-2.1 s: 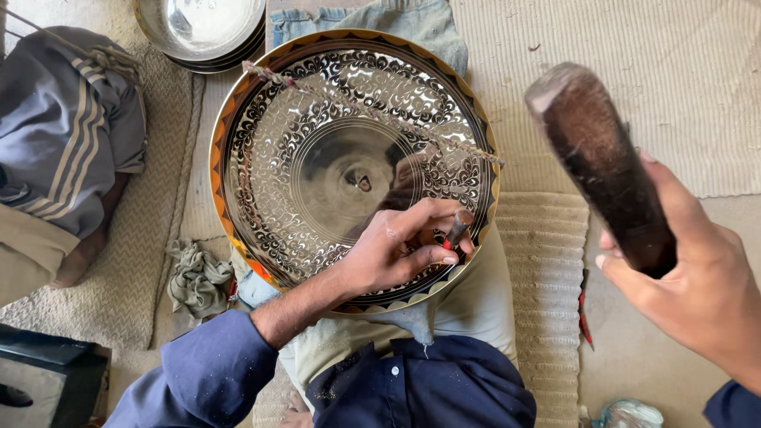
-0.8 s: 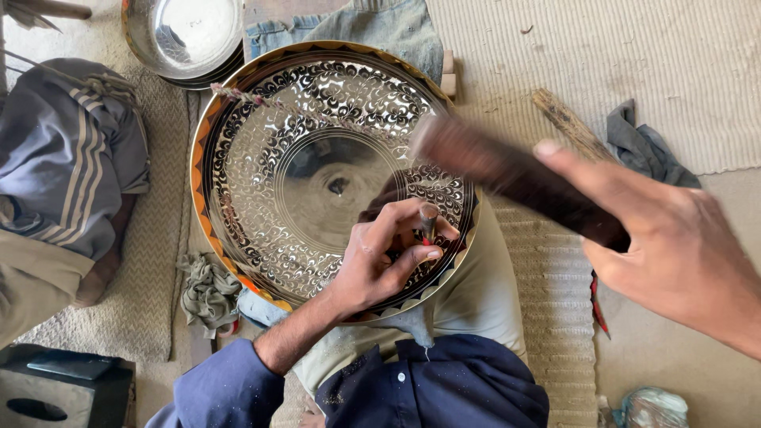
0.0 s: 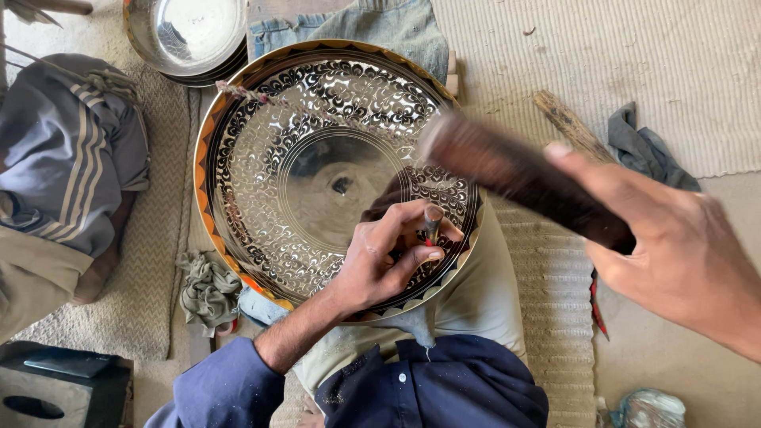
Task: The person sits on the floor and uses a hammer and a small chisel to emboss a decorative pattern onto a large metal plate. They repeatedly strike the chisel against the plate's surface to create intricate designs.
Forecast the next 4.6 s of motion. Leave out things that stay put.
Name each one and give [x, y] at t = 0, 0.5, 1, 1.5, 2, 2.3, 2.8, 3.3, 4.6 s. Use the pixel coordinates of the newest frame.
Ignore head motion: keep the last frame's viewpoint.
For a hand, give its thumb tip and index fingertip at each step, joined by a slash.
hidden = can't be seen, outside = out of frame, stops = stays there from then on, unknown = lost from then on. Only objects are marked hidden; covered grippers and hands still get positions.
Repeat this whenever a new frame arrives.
dark wooden mallet stick: [535, 184] [551, 209] [560, 144] [537, 191] [542, 200] [517, 167] [537, 203] [519, 170] [541, 184]
left hand: [437, 250]/[435, 211] [436, 249]/[430, 216] [430, 242]/[428, 202] [433, 242]/[427, 205] [432, 241]/[427, 205] [433, 241]/[429, 204] [431, 244]/[429, 209] [429, 242]/[430, 212] [430, 234]/[418, 201]
right hand: [585, 235]/[558, 141] [618, 214]/[535, 177] [590, 212]/[601, 109] [599, 201]/[538, 141] [581, 224]/[523, 149] [574, 221]/[550, 121] [606, 215]/[521, 168] [578, 221]/[548, 125] [629, 193]/[548, 152]

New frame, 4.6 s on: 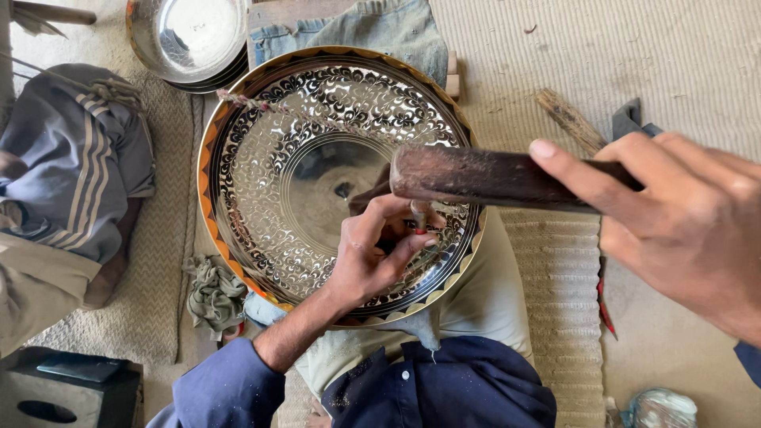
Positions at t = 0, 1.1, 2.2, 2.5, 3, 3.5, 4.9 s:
dark wooden mallet stick: [541, 182] [507, 169] [535, 196] [512, 184] [534, 186] [520, 195] [538, 196]
left hand: [430, 235]/[416, 202] [428, 236]/[419, 202] [430, 239]/[423, 216] [428, 237]/[425, 204] [421, 225]/[404, 190] [421, 229]/[416, 198] [421, 229]/[419, 200]
right hand: [633, 189]/[546, 149] [577, 221]/[536, 135] [597, 192]/[505, 163] [592, 205]/[520, 143] [599, 202]/[518, 150] [589, 213]/[517, 167] [584, 190]/[501, 166]

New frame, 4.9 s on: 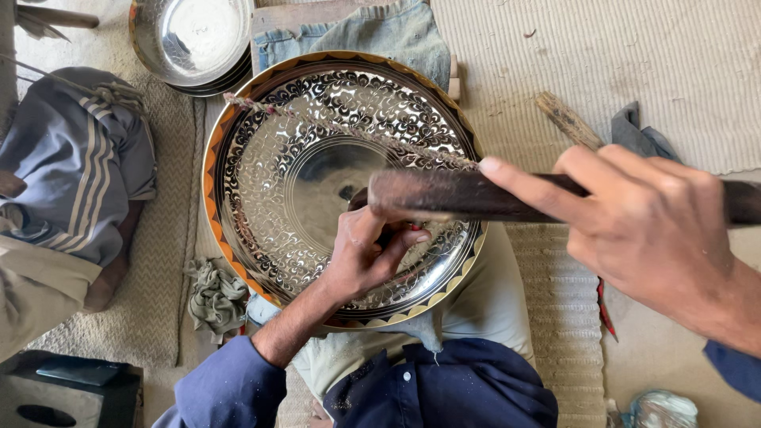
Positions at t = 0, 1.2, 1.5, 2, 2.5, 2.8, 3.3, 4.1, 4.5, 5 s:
dark wooden mallet stick: [535, 199] [566, 229] [587, 234] [699, 205] [548, 222] [544, 183] [545, 216] [539, 214] [680, 132] [554, 191]
small metal chisel with red band: [413, 225] [407, 193] [419, 208] [425, 212] [419, 223] [426, 215] [418, 226] [420, 224] [425, 213] [408, 205]
left hand: [420, 232]/[419, 202] [420, 220]/[405, 168] [429, 230]/[430, 193] [429, 232]/[432, 198] [429, 235]/[435, 196] [428, 236]/[434, 197] [428, 241]/[434, 201] [426, 238]/[432, 195] [425, 233]/[426, 194] [419, 226]/[421, 188]
right hand: [579, 192]/[499, 169] [529, 272]/[554, 208] [514, 286]/[551, 242] [585, 242]/[625, 204] [590, 242]/[565, 170] [583, 247]/[579, 166] [593, 239]/[562, 166] [608, 242]/[569, 164] [599, 213]/[620, 188] [585, 249]/[602, 179]

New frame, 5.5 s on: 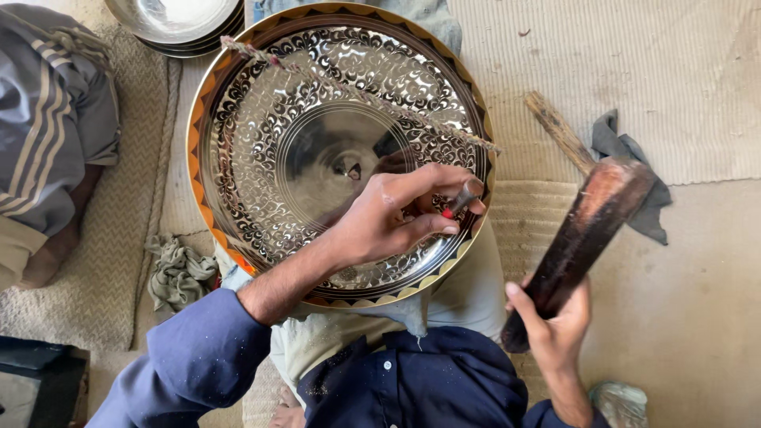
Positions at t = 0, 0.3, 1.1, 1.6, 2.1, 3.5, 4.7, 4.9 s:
dark wooden mallet stick: [579, 244] [691, 269] [619, 231] [577, 228] [620, 186] [594, 211] [568, 245] [590, 241]
small metal chisel with red band: [460, 202] [471, 217] [471, 207] [463, 213] [468, 207] [472, 214] [297, 239] [305, 241]
left hand: [453, 225]/[477, 178] [454, 234]/[487, 193] [460, 232]/[487, 191] [462, 229]/[485, 193] [459, 228]/[484, 189] [460, 231]/[487, 191] [321, 252]/[286, 213] [329, 256]/[294, 219]
right hand: [515, 286]/[549, 269] [598, 302]/[647, 300] [619, 278]/[686, 237] [605, 254]/[635, 192] [610, 249]/[654, 165] [611, 262]/[641, 182] [504, 277]/[532, 254] [509, 273]/[537, 251]

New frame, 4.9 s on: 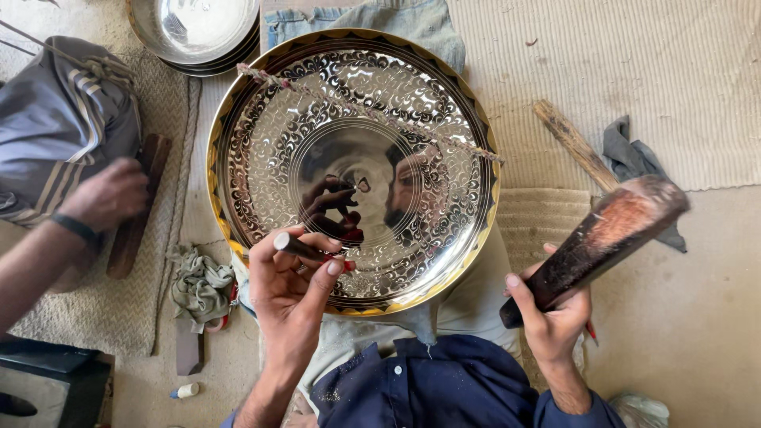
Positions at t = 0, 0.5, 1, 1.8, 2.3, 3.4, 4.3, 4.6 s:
dark wooden mallet stick: [594, 246] [596, 178] [540, 147] [550, 256] [501, 247] [493, 253] [467, 222] [497, 255]
small metal chisel with red band: [312, 252] [336, 257] [319, 274] [333, 245] [344, 249] [350, 250] stops
left hand: [335, 265]/[300, 231] [355, 262]/[324, 237] [330, 257]/[314, 257] [346, 273]/[329, 226] [356, 277]/[343, 231] [355, 279]/[347, 225] stops
right hand: [514, 279]/[541, 257] [506, 242]/[536, 221] [485, 220]/[517, 208] [504, 297]/[532, 288] [510, 308]/[544, 235] [548, 274]/[470, 219] [527, 276]/[482, 188] [552, 279]/[478, 223]

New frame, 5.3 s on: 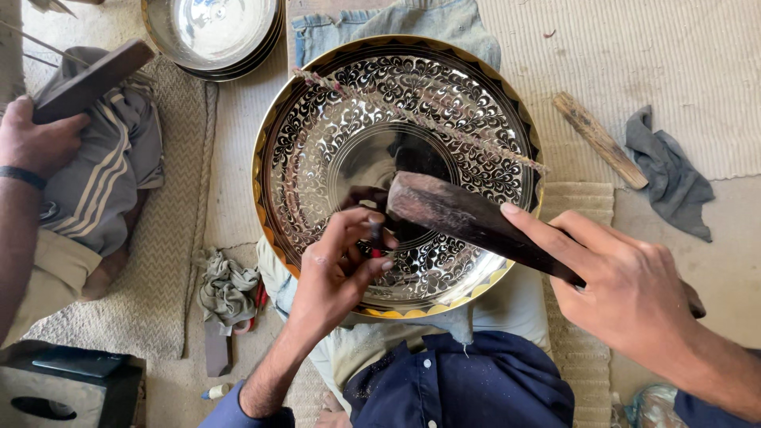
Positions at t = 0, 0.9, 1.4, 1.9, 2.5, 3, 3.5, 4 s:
dark wooden mallet stick: [514, 235] [493, 224] [509, 240] [493, 214] [500, 207] [505, 241] [536, 204] [489, 233]
right hand: [553, 272]/[507, 200] [541, 262]/[506, 190] [551, 275]/[503, 213] [545, 260]/[513, 188] [543, 249]/[527, 181] [545, 274]/[488, 212] [552, 259]/[576, 183] [539, 279]/[508, 198]

